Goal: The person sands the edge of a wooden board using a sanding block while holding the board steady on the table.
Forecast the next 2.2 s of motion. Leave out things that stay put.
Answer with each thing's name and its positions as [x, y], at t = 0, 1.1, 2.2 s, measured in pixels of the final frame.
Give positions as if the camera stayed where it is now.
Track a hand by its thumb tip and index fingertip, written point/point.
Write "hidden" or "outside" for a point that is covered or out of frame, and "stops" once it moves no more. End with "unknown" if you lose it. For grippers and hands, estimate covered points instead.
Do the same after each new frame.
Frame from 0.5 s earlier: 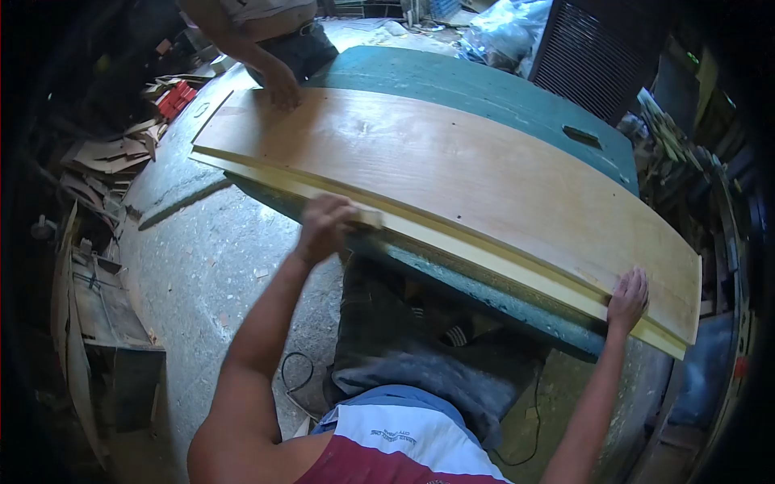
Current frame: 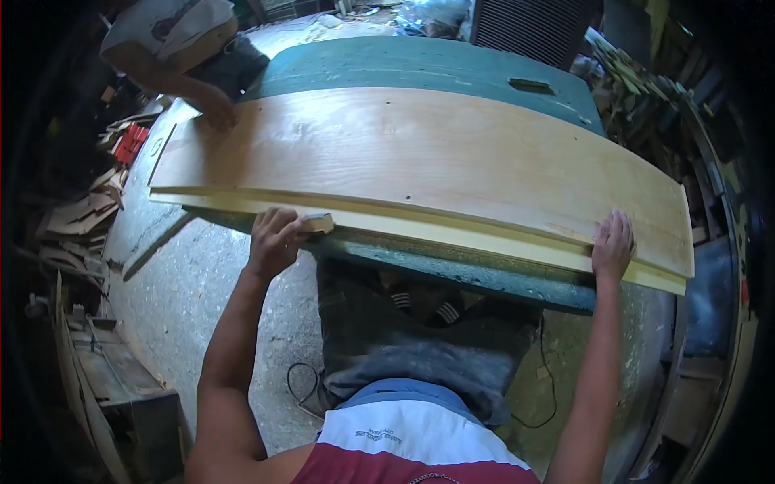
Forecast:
wooden sanding block: [311, 224] [351, 225] [330, 209]
left hand: [302, 233]/[306, 219] [330, 224]/[338, 209] [322, 211]/[327, 199]

